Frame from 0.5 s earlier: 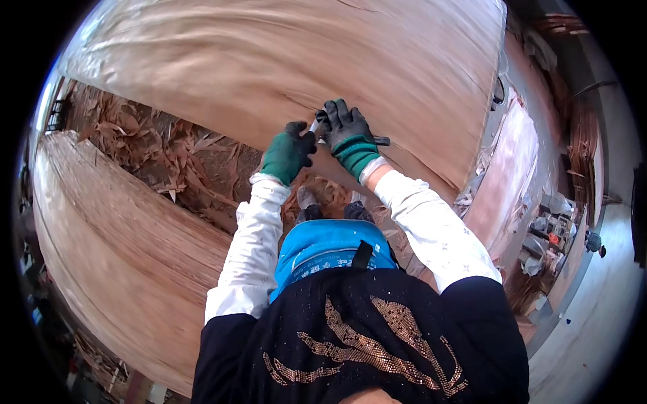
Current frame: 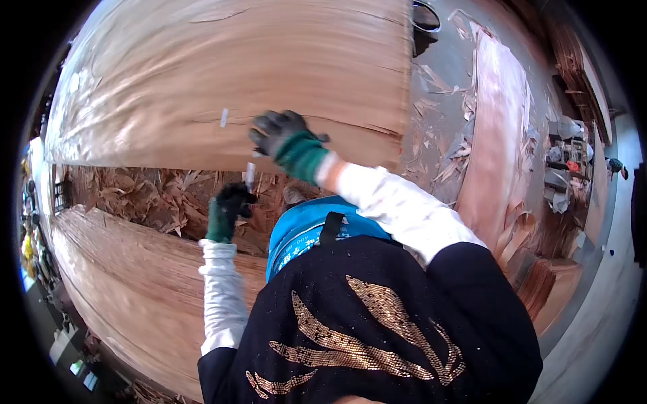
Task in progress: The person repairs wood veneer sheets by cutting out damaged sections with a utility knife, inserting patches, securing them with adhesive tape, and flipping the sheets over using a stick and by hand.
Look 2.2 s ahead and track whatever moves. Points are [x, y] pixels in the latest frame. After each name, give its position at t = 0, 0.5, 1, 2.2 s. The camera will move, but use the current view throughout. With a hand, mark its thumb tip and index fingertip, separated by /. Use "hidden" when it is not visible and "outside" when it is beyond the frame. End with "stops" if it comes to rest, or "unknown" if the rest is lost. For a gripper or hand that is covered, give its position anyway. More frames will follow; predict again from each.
dark utility knife: [320, 138] [376, 143] [422, 150] [309, 132]
long white adhesive tape strip: [250, 176] [371, 131] [363, 144] [155, 252]
left hand: [243, 190]/[246, 186] [363, 137]/[360, 132] [364, 155]/[359, 147] [90, 254]/[91, 250]
right hand: [262, 149]/[256, 134] [391, 141]/[384, 122] [378, 149]/[368, 132] [322, 137]/[301, 124]

